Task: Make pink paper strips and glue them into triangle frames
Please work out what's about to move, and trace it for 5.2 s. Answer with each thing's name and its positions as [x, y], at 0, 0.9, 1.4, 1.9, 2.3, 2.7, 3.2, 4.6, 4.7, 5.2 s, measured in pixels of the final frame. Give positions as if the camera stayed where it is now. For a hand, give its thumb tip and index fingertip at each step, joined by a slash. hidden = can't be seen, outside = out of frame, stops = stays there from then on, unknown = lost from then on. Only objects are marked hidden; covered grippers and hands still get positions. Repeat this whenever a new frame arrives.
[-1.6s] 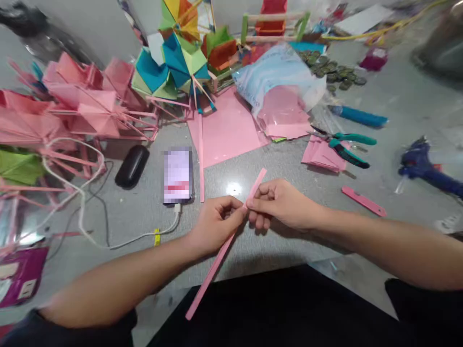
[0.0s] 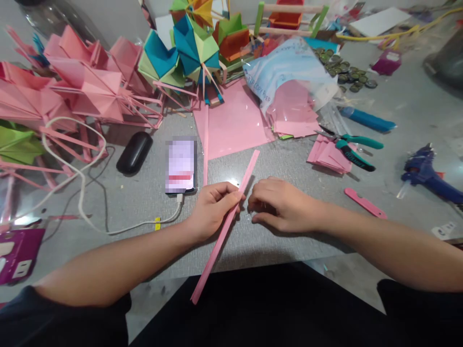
long folded pink paper strip: [229, 222] [229, 220] [230, 219] [234, 229] [230, 229] [228, 230] [231, 233] [228, 231] stops
left hand: [247, 195]/[241, 205] [248, 193]/[243, 201] [247, 194]/[241, 202] [253, 206]/[248, 214] [253, 206]/[249, 214] [249, 203]/[245, 210] [252, 208]/[247, 216] [251, 206]/[243, 212] stops
right hand: [251, 217]/[254, 214] [245, 210]/[249, 191] [254, 210]/[247, 191] [245, 188]/[265, 203] [250, 194]/[258, 204] [256, 196]/[261, 199] [247, 195]/[253, 204] [250, 187]/[256, 200] [253, 177]/[257, 194] [250, 184]/[259, 197]

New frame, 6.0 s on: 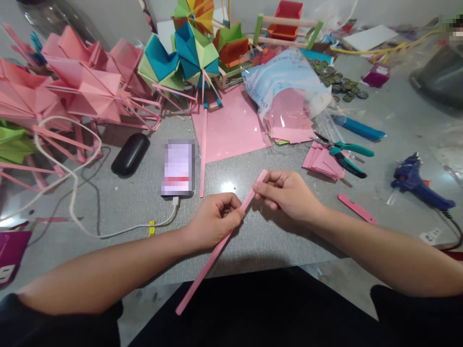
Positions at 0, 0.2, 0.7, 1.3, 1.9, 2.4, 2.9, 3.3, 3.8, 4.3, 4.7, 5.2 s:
right hand: [246, 188]/[255, 197] [240, 199]/[251, 207] [237, 215]/[245, 215] [263, 163]/[262, 184] [249, 184]/[256, 197] [256, 179]/[261, 177] [256, 170]/[265, 183] [255, 181]/[260, 178] [251, 193]/[259, 197] [255, 186]/[261, 199] [250, 191]/[257, 196] [256, 175]/[260, 196]

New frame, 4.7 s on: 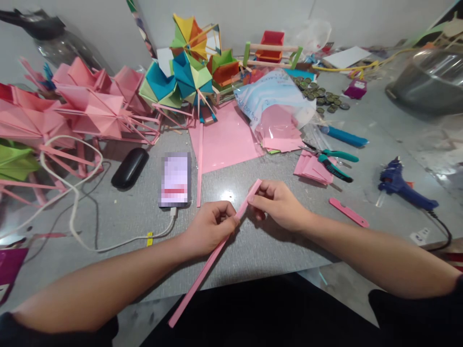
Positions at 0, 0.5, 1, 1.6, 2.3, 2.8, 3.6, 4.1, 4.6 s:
long folded pink paper strip: [218, 249] [217, 250] [216, 250] [218, 249] [236, 217] [224, 205] [238, 210] [231, 202] [228, 199]
blue hot glue gun: [402, 183] [402, 183] [402, 183] [402, 183] [402, 183] [402, 183] [402, 183] [402, 183] [418, 176]
left hand: [242, 221]/[233, 226] [242, 221]/[234, 226] [241, 222]/[232, 227] [242, 222]/[233, 227] [246, 220]/[243, 222] [230, 202]/[232, 201] [244, 217]/[248, 217] [235, 201]/[242, 204] [234, 199]/[238, 202]
right hand: [244, 199]/[251, 203] [250, 183]/[255, 203] [250, 181]/[260, 196] [257, 182]/[255, 180] [273, 151]/[282, 175] [252, 192]/[248, 186] [270, 153]/[273, 172] [401, 192]/[401, 181] [392, 184]/[391, 185]

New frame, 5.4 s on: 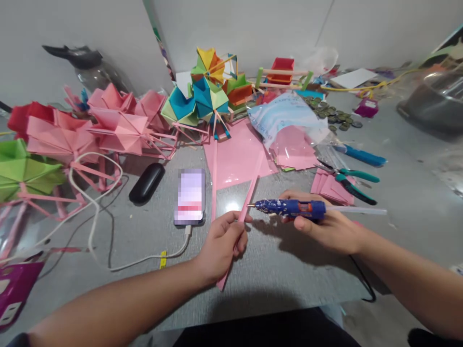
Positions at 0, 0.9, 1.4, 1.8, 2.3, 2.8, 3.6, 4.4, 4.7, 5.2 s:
long folded pink paper strip: [242, 218] [246, 218] [246, 217] [246, 218] [246, 219] [245, 219] [246, 217] [255, 221] [261, 225] [258, 231]
blue hot glue gun: [293, 208] [291, 214] [295, 210] [296, 204] [297, 200] [296, 198] [297, 192] [414, 196] [418, 205] [429, 206]
left hand: [250, 220]/[250, 224] [254, 221]/[252, 228] [254, 221]/[251, 227] [255, 222]/[252, 227] [255, 222]/[252, 227] [253, 222]/[251, 227] [254, 222]/[252, 227] [258, 222]/[262, 227] [240, 234]/[252, 222] [235, 240]/[240, 241]
right hand: [292, 225]/[284, 224] [286, 229]/[293, 233] [286, 222]/[300, 227] [286, 215]/[298, 220] [287, 209]/[300, 215] [285, 207]/[299, 212] [288, 205]/[300, 209] [404, 206]/[406, 198] [429, 215]/[438, 198] [295, 232]/[289, 236]

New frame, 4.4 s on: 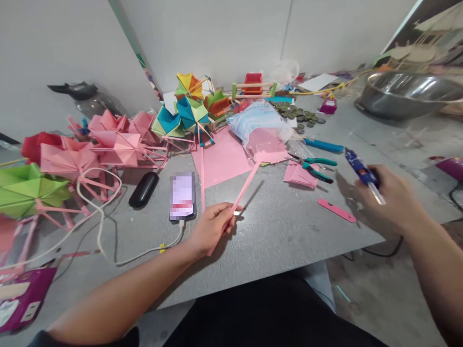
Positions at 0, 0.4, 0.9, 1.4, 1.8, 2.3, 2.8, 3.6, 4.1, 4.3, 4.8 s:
long folded pink paper strip: [235, 207] [241, 212] [241, 217] [238, 214] [238, 214] [239, 213] [240, 215] stops
blue hot glue gun: [363, 173] [375, 181] [383, 181] stops
left hand: [236, 207]/[242, 212] [225, 220]/[235, 210] [221, 226]/[226, 228] [218, 221]/[227, 226] [221, 220]/[226, 225] [227, 220]/[240, 215] [225, 222]/[248, 210] [226, 225]/[251, 217] [233, 223]/[235, 224] stops
right hand: [354, 181]/[356, 175] [380, 187]/[386, 173] [269, 213]/[266, 218] [266, 204]/[261, 210] [266, 202]/[261, 210] [264, 201]/[263, 210] [260, 207]/[252, 210] [260, 213]/[255, 217] [259, 216]/[256, 219] [258, 215]/[256, 220] [264, 210]/[256, 212]

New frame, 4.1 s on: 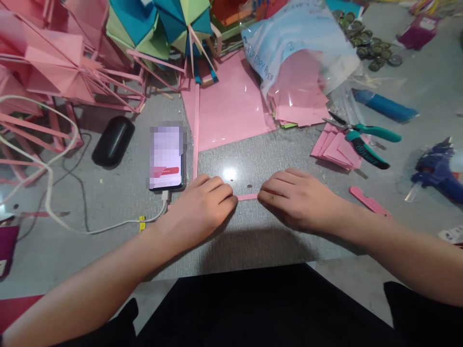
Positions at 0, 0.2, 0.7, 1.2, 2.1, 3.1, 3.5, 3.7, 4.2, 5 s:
long folded pink paper strip: [245, 198] [245, 198] [243, 199] [235, 195] [243, 196] [238, 196] [240, 203] [238, 213] [234, 215] [229, 216]
left hand: [231, 203]/[233, 203] [231, 204]/[232, 205] [231, 202]/[230, 206] [229, 200]/[232, 202] [245, 195]/[241, 208] [241, 194]/[233, 210] [241, 200]/[240, 210] [245, 199]/[243, 214] [243, 199]/[239, 214] [238, 197]/[234, 211]
right hand: [266, 199]/[260, 200] [266, 198]/[261, 201] [276, 196]/[265, 197] [274, 190]/[279, 200] [237, 197]/[245, 203] [244, 198]/[264, 199] [243, 186]/[254, 194] [240, 199]/[250, 204] [240, 201]/[249, 207] [244, 200]/[251, 205]

